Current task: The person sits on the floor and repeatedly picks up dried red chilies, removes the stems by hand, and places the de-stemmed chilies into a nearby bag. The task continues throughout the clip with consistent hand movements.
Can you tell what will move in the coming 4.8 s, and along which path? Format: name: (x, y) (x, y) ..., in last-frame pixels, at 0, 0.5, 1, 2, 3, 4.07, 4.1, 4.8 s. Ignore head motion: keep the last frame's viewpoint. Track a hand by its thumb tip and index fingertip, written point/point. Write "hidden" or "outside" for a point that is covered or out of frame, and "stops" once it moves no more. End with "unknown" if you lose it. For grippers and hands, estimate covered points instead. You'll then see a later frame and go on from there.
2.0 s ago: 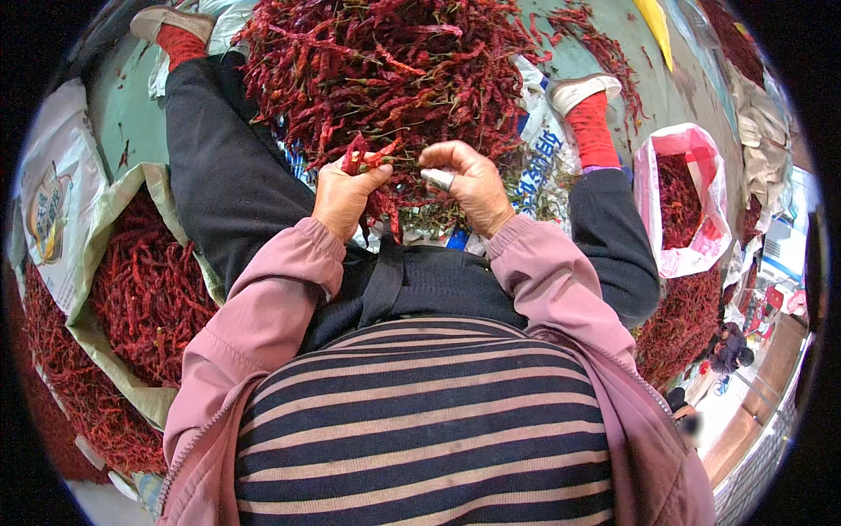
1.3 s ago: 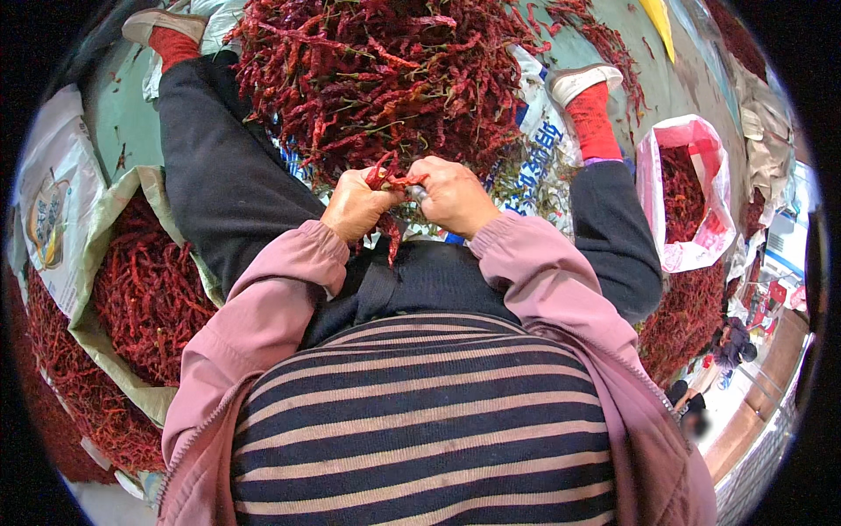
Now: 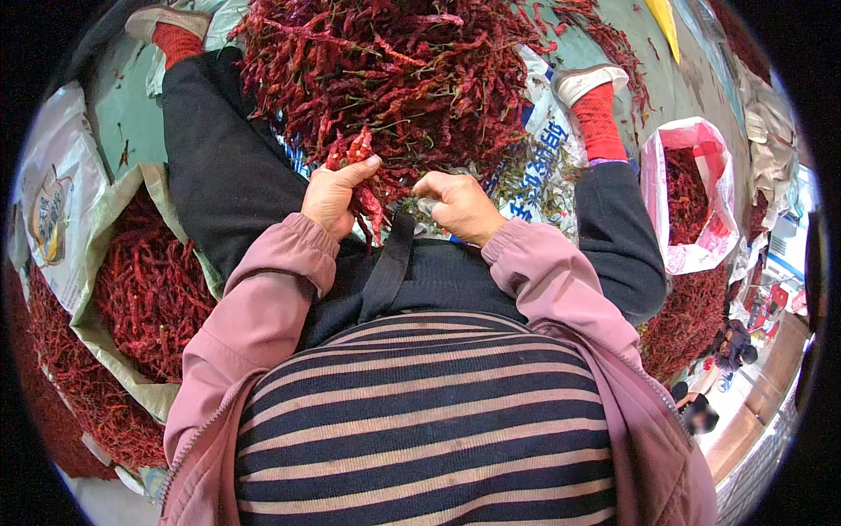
bunch of dried red chilies: (357, 174) (376, 182) (342, 191) (387, 179) (402, 200) (402, 181) (405, 181) (424, 184)
left hand: (376, 158)/(373, 148) (392, 170)/(392, 168) (360, 179)/(352, 166) (393, 163)/(399, 157) (420, 209)/(421, 205) (420, 179)/(419, 172) (424, 179)/(424, 171) (441, 191)/(442, 179)
right hand: (435, 207)/(416, 192) (430, 204)/(419, 195) (427, 186)/(430, 175) (428, 189)/(428, 175) (449, 193)/(446, 181) (466, 188)/(461, 175) (464, 188)/(459, 175) (448, 177)/(449, 157)

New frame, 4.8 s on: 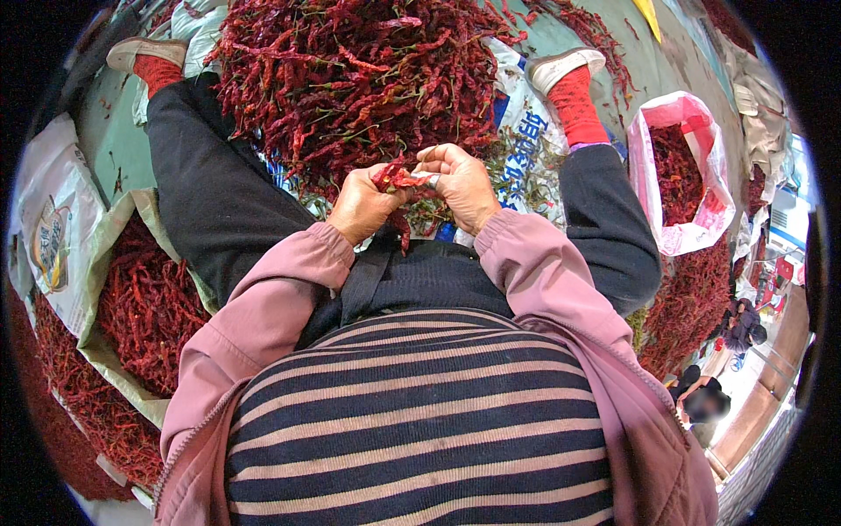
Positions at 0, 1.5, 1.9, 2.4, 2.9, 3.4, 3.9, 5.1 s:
bunch of dried red chilies: (397, 187) (394, 173) (396, 177) (396, 179) (400, 182) (420, 202) (185, 200) hidden
left hand: (414, 191)/(414, 179) (413, 173)/(407, 159) (413, 182)/(408, 163) (409, 189)/(413, 164) (419, 189)/(420, 168) (439, 218)/(439, 202) (178, 178)/(187, 158) (426, 183)/(423, 172)
right hand: (419, 177)/(420, 157) (432, 200)/(427, 190) (432, 205)/(426, 196) (497, 178)/(489, 158) (472, 197)/(468, 187) (443, 209)/(439, 204) (479, 189)/(469, 181) (449, 196)/(442, 176)

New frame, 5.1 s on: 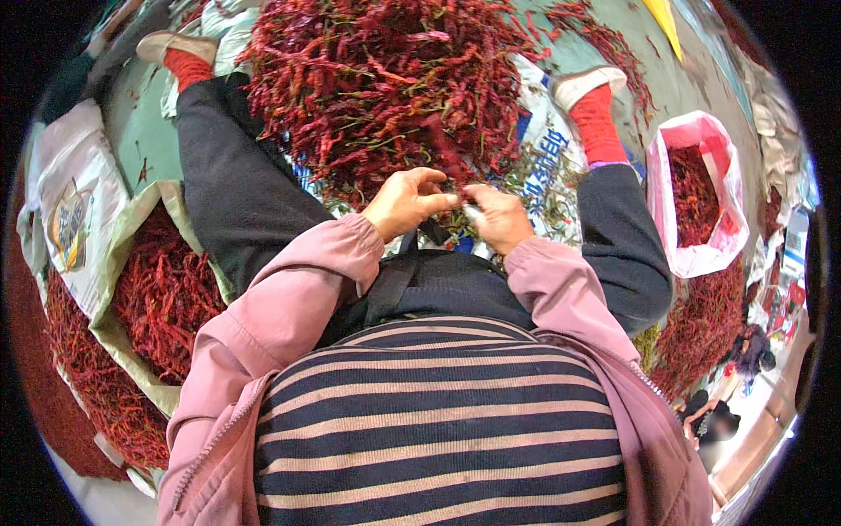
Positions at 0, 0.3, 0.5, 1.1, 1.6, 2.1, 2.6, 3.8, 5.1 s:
small bunch of dried red chilies: hidden (419, 186) (431, 196) (440, 202) (437, 195) (421, 187) (419, 193) (418, 194) (417, 182)
left hand: (449, 196)/(447, 185) (441, 190)/(445, 190) (455, 201)/(453, 202) (459, 216)/(459, 206) (457, 210)/(455, 211) (439, 197)/(442, 198) (428, 211)/(425, 215) (435, 206)/(433, 209) (435, 200)/(442, 192)
right hand: (470, 210)/(465, 191) (464, 212)/(456, 198) (470, 208)/(464, 203) (484, 198)/(480, 192) (492, 229)/(480, 203) (693, 211)/(687, 205) (487, 204)/(479, 195) (501, 200)/(501, 193) (497, 210)/(496, 207)

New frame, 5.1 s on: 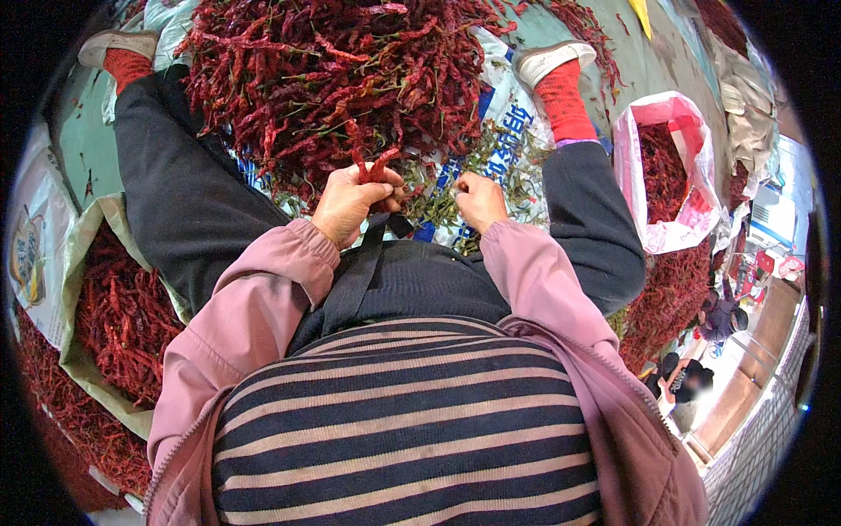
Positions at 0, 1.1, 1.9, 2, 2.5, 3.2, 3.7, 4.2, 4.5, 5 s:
small bunch of dried red chilies: (371, 168) (396, 179) (441, 218) (429, 207) (371, 175) (369, 175) (391, 169) (408, 185) (373, 160) (394, 177)
dark dried chili: hidden hidden hidden hidden hidden (430, 154) (437, 159) (434, 167) (447, 149) hidden
left hand: (391, 187)/(399, 178) (416, 195)/(416, 195) (444, 234)/(443, 226) (435, 219)/(434, 211) (385, 190)/(390, 187) (388, 188)/(385, 193) (414, 184)/(415, 181) (423, 198)/(425, 198) (400, 181)/(399, 187) (412, 190)/(410, 193)
right hand: (459, 190)/(457, 187) (427, 173)/(427, 160) (463, 183)/(459, 170) (456, 177)/(454, 164) (433, 156)/(434, 145) (443, 165)/(440, 147) (443, 166)/(440, 154) (436, 176)/(437, 163) (441, 169)/(449, 149) (685, 207)/(695, 198)

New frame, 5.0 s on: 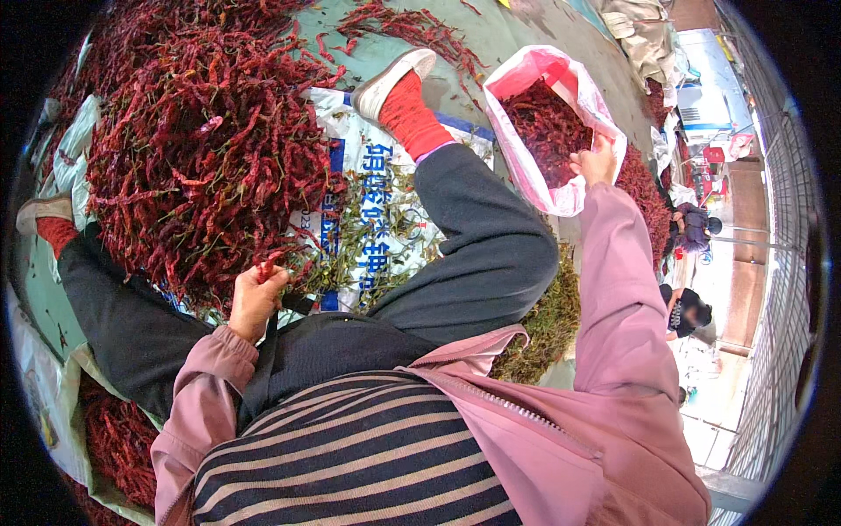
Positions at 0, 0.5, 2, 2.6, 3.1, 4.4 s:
small bunch of dried red chilies: (267, 268) (231, 287) (252, 277) (247, 280) (241, 276) (246, 274)
left hand: (286, 272)/(287, 276) (243, 283)/(252, 282) (269, 275)/(274, 278) (270, 280)/(266, 279) (258, 275)/(262, 273) (263, 286)/(267, 274)
right hand: (574, 147)/(582, 133) (348, 251)/(338, 247) (336, 265)/(330, 260) (325, 249)/(324, 243) (297, 286)/(285, 277) (356, 222)/(342, 215)

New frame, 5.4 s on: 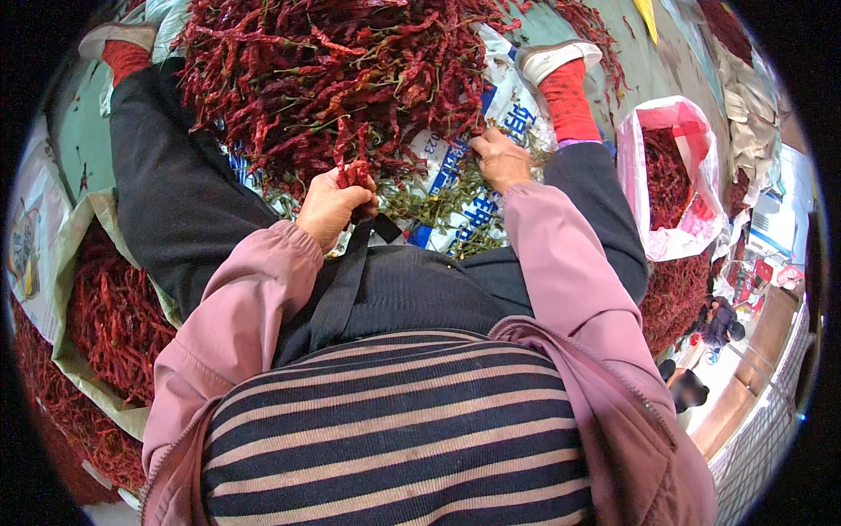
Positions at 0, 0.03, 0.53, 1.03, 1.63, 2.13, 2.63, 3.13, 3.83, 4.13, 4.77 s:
small bunch of dried red chilies: (352, 172) (352, 172) (356, 172) (345, 176) (316, 185) (313, 183) (331, 179) (338, 181) (337, 185) (343, 187) (335, 185)
small dried chili piece: (476, 133) (475, 133) (530, 146) hidden hidden hidden hidden hidden hidden hidden hidden
pale red dried chili: hidden hidden hidden hidden hidden (435, 142) (417, 166) (419, 174) (425, 161) (417, 168) (541, 164)
left hand: (370, 193)/(372, 185) (369, 193)/(372, 185) (372, 192)/(373, 186) (360, 193)/(362, 184) (331, 195)/(333, 189) (339, 188)/(331, 192) (354, 188)/(351, 190) (362, 190)/(360, 194) (359, 195)/(356, 196) (367, 195)/(363, 197) (356, 191)/(356, 193)
right hand: (486, 154)/(477, 146) (484, 153)/(475, 146) (527, 151)/(520, 145) (675, 179)/(671, 172) (475, 223)/(469, 214) (446, 158)/(451, 152) (429, 188)/(426, 185) (434, 207)/(429, 203) (438, 182)/(439, 173) (433, 186)/(431, 185) (563, 164)/(550, 164)

